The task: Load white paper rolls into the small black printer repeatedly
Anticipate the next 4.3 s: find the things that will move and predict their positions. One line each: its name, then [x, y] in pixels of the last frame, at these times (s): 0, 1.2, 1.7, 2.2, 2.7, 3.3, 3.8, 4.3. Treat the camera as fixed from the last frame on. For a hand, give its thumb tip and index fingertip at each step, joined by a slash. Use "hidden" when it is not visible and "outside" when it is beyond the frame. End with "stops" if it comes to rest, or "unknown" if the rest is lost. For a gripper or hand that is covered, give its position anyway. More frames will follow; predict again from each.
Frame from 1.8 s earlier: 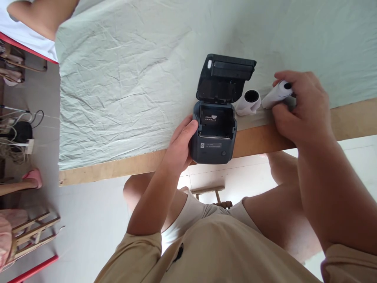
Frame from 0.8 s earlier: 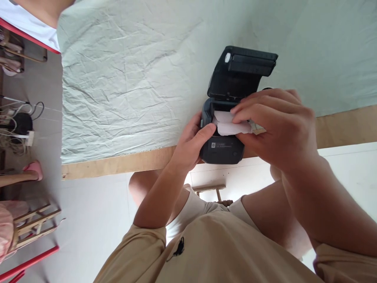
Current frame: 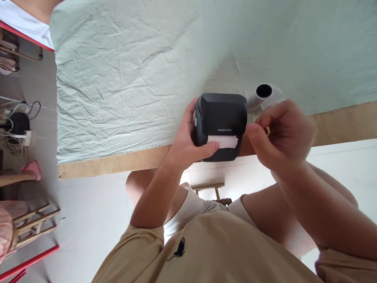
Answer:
white paper roll with narrow core: [223, 141] [224, 140] [223, 126] [266, 104] [322, 76] stops
white paper roll with wide core: [260, 97] [260, 97] [260, 97] [260, 97] [260, 97] [279, 86] [226, 111] [224, 112]
left hand: [225, 140]/[205, 102] [195, 102]/[207, 116] [207, 108]/[218, 108] [200, 107]/[214, 108] [199, 104]/[213, 106] [200, 107]/[214, 107] [201, 107]/[213, 108] [206, 108]/[215, 109]
right hand: [244, 124]/[260, 134] [235, 132]/[263, 134] [234, 116]/[229, 121] unknown

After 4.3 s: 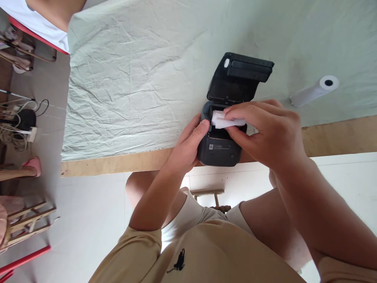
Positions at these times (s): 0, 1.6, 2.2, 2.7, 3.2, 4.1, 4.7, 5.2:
white paper roll with wide core: [229, 119] [224, 149] [225, 146] [222, 145] [226, 128] [313, 92] [268, 106] [268, 106]
left hand: [211, 115]/[219, 116] [219, 132]/[213, 111] [217, 121]/[216, 111] [205, 109]/[216, 115] [210, 113]/[220, 111] [208, 115]/[217, 115] stops
right hand: [236, 120]/[223, 125] [229, 133]/[230, 103] [227, 134]/[227, 103] [230, 139]/[231, 107] unknown

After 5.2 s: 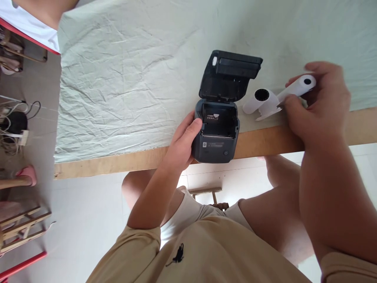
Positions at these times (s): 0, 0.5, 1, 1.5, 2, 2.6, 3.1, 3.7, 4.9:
white paper roll with narrow core: [296, 89] [263, 105] [217, 129] [218, 130] [218, 143] [216, 142] [218, 131] [222, 129] [307, 86]
left hand: [201, 112]/[210, 110] [208, 116]/[212, 111] [213, 124]/[212, 114] [218, 139]/[202, 103] [214, 122]/[210, 114] [193, 108]/[208, 109] [186, 103]/[207, 118] [204, 113]/[212, 119] [199, 112]/[209, 117]

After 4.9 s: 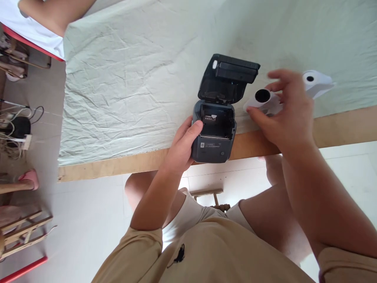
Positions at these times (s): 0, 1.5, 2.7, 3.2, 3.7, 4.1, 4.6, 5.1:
white paper roll with narrow core: [311, 83] [311, 83] [311, 83] [311, 83] [311, 83] [311, 83] [311, 83] [302, 86]
white paper roll with wide core: [259, 101] [217, 129] [214, 144] [216, 134] [221, 129] [293, 81] [251, 104] [253, 104]
left hand: [199, 115]/[209, 119] [219, 136]/[206, 107] [193, 111]/[207, 120] [188, 107]/[205, 119] [213, 119]/[216, 120] [205, 113]/[210, 119] [203, 115]/[210, 118] [203, 116]/[210, 118]
right hand: [247, 110]/[260, 80] [257, 107]/[260, 79] [224, 137]/[222, 107] [235, 122]/[237, 114] [226, 129]/[220, 124] [272, 88]/[266, 77] [242, 115]/[250, 89] [276, 95]/[298, 78]

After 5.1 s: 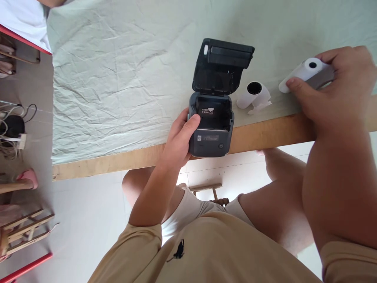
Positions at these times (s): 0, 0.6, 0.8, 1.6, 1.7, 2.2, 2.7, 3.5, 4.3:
white paper roll with narrow core: [302, 75] [286, 84] [305, 72] [214, 118] [210, 123] [213, 125] [213, 138] [215, 139] [215, 131]
left hand: [197, 109]/[206, 111] [199, 108]/[206, 112] [200, 109]/[206, 112] [197, 108]/[206, 114] [206, 115]/[206, 116] [216, 130]/[202, 110] [207, 116]/[205, 110] [197, 112]/[203, 108] [188, 97]/[201, 115]
right hand: [275, 86]/[298, 67] [270, 99]/[281, 73] [283, 83]/[319, 41] [223, 117]/[217, 132] [211, 129]/[216, 141] [246, 109]/[248, 88] [218, 129]/[246, 139] [216, 127]/[244, 139] [232, 116]/[252, 125]

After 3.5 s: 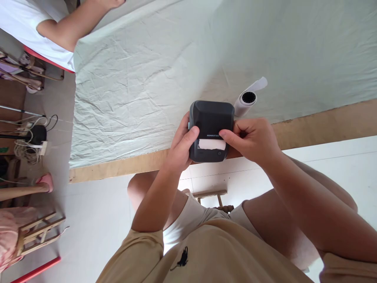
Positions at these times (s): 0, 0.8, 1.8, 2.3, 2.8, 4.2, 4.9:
white paper roll with narrow core: [212, 144] [212, 137] [329, 74] [293, 86] stops
white paper roll with wide core: [245, 103] [245, 103] [245, 103] [245, 103] [246, 102] [257, 98] [214, 123]
left hand: [196, 120]/[204, 116] [189, 108]/[201, 122] [193, 112]/[204, 120] [195, 112]/[204, 120] [196, 115]/[204, 119] [194, 114]/[204, 121] [198, 117]/[207, 120]
right hand: [216, 133]/[243, 144] [229, 123]/[247, 131] [296, 67]/[281, 59] [281, 90]/[297, 68] [242, 108]/[240, 99] [249, 111]/[255, 76] [226, 122]/[216, 129]

